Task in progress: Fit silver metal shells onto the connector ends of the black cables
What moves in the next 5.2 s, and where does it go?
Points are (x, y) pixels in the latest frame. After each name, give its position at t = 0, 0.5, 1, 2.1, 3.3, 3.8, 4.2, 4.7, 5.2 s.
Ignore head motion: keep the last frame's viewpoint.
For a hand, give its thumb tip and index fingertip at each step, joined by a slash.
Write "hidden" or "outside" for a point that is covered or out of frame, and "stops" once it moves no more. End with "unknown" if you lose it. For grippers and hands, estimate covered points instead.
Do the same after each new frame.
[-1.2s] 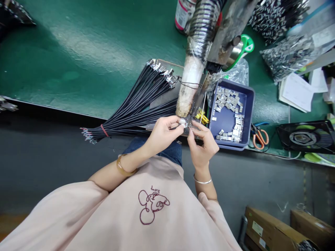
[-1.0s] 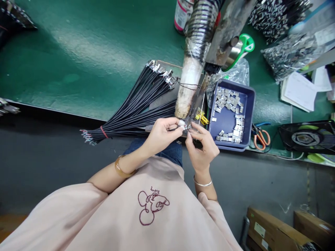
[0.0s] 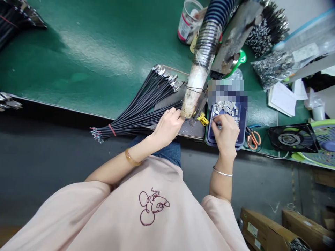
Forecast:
silver metal connector shell: hidden (218, 139) (193, 131) (191, 133) (193, 128) stops
thin solder wire: (223, 130) (218, 123) (202, 119) (202, 122) (207, 109) (207, 113) (207, 111) (204, 112) hidden
left hand: (182, 121)/(181, 123) (188, 140)/(188, 143) (191, 136)/(189, 137) (190, 134)/(189, 136) (188, 130)/(187, 132) (188, 130)/(187, 132) (189, 130)/(188, 133) (189, 128)/(189, 130) (188, 131)/(187, 135)
right hand: (214, 121)/(213, 124) (221, 131)/(225, 137) (194, 134)/(192, 134) (197, 141)/(196, 139) (194, 133)/(193, 133) (194, 133)/(193, 134) (193, 134)/(193, 135) (193, 132)/(192, 133) (193, 131)/(192, 131)

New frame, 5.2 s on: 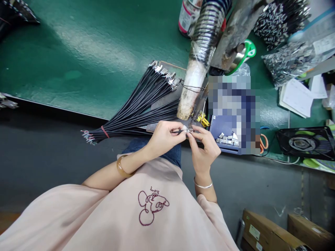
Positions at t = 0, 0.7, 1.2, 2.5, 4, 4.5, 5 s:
silver metal connector shell: (190, 130) (191, 135) (189, 138) (190, 129) hidden hidden hidden
thin solder wire: hidden hidden (208, 128) (204, 112) (235, 159) hidden hidden
left hand: (185, 133)/(184, 138) (188, 137)/(183, 142) (187, 139)/(178, 151) (187, 131)/(185, 134) unknown
right hand: (190, 134)/(190, 134) (191, 141)/(189, 141) (198, 139)/(198, 139) (190, 134)/(190, 135) (223, 167)/(221, 173) (235, 109)/(234, 111) (248, 131)/(249, 129)

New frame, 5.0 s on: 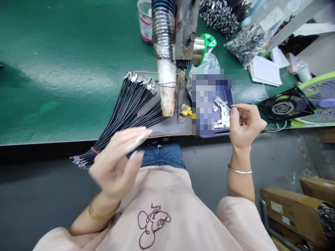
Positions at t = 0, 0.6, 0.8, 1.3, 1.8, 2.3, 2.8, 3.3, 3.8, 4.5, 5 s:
silver metal connector shell: hidden hidden hidden (201, 125) (198, 124) (185, 130) (182, 130) (183, 130) (182, 130) (179, 126) (181, 125)
thin solder wire: hidden hidden (205, 82) hidden hidden hidden hidden hidden hidden hidden (195, 120)
left hand: (148, 141)/(153, 131) (165, 129)/(168, 128) (167, 131)/(170, 131) (177, 133)/(181, 131) (168, 126)/(170, 126) (179, 136)/(180, 138) (180, 135)/(179, 137) (179, 135)/(180, 137) (177, 135)/(180, 141) (176, 129)/(176, 136) (176, 130)/(179, 132)
right hand: (231, 109)/(231, 107) (209, 112)/(212, 114) (209, 112)/(211, 114) (203, 125)/(206, 128) (201, 129)/(201, 130) (189, 134)/(187, 133) (182, 132)/(181, 132) (183, 133)/(182, 133) (186, 136)/(183, 135) (186, 134)/(184, 134) (196, 134)/(196, 130)

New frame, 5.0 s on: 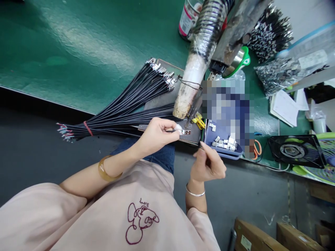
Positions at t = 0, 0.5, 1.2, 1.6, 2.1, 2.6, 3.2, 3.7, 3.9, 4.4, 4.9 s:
silver metal connector shell: (187, 132) (186, 128) (186, 129) (186, 132) (185, 134) (190, 144) (186, 136) (187, 135) (187, 135) (187, 137) (186, 132)
thin solder wire: (205, 132) hidden hidden (207, 116) (205, 127) hidden hidden hidden hidden (198, 135) hidden
left hand: (181, 135)/(183, 138) (183, 130)/(184, 134) (181, 133)/(182, 136) (181, 135)/(181, 139) (181, 136)/(179, 140) (183, 144)/(183, 148) (180, 138)/(176, 148) (180, 137)/(174, 150) (178, 136)/(174, 149) (179, 141)/(180, 146) (181, 135)/(178, 142)
right hand: (200, 147)/(202, 143) (186, 137)/(187, 138) (186, 137)/(186, 138) (186, 138)/(187, 139) (185, 141)/(185, 142) (195, 140)/(198, 142) (182, 141)/(181, 138) (190, 141)/(192, 140) (185, 142)/(188, 140) (204, 143)/(204, 144) (193, 139)/(195, 134)

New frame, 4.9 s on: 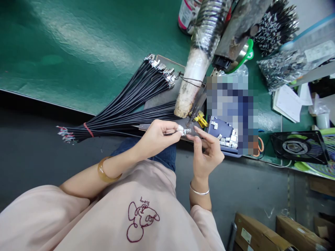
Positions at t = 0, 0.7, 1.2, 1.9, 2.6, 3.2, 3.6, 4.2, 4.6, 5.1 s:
silver metal connector shell: hidden hidden hidden hidden (212, 141) (188, 135) (187, 133) (186, 134) (189, 135) (189, 131)
thin solder wire: hidden hidden hidden hidden (217, 125) hidden hidden hidden (207, 129) hidden
left hand: (183, 134)/(180, 142) (183, 131)/(182, 137) (182, 133)/(181, 139) (174, 128)/(176, 128) (179, 138)/(178, 145) (184, 139)/(181, 143) (184, 138)/(181, 142) (183, 140)/(179, 147) (183, 137)/(179, 141) (183, 133)/(180, 139)
right hand: (195, 138)/(197, 133) (189, 135)/(189, 135) (188, 139)/(189, 142) (222, 132)/(224, 135) (219, 136)/(220, 140) (188, 139)/(186, 137) (190, 140)/(186, 136) (188, 140)/(186, 139) (193, 144)/(193, 143) (186, 142)/(188, 144)

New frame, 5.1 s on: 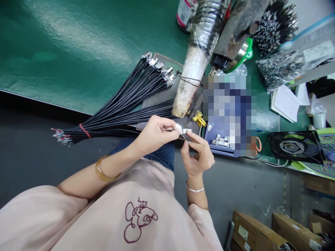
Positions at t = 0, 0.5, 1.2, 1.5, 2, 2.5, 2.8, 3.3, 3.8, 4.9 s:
silver metal connector shell: (187, 131) (186, 127) (186, 130) (185, 131) (189, 137) (184, 141) (185, 140) (188, 135) (187, 134) (186, 129)
thin solder wire: hidden hidden (201, 113) (204, 117) (198, 122) (193, 126) (196, 124) (196, 125) hidden (203, 115)
left hand: (181, 133)/(178, 139) (182, 129)/(181, 134) (181, 132)/(180, 137) (181, 133)/(181, 138) (183, 138)/(179, 142) (177, 143)/(170, 153) (181, 141)/(180, 146) (178, 141)/(183, 145) (180, 137)/(181, 140) (182, 131)/(178, 137)
right hand: (184, 142)/(186, 144) (185, 136)/(185, 137) (186, 135)/(187, 137) (185, 136)/(186, 139) (187, 141)/(188, 141) (187, 136)/(190, 139) (192, 139)/(194, 140) (183, 140)/(182, 144) (194, 142)/(196, 140) (185, 140)/(186, 142)

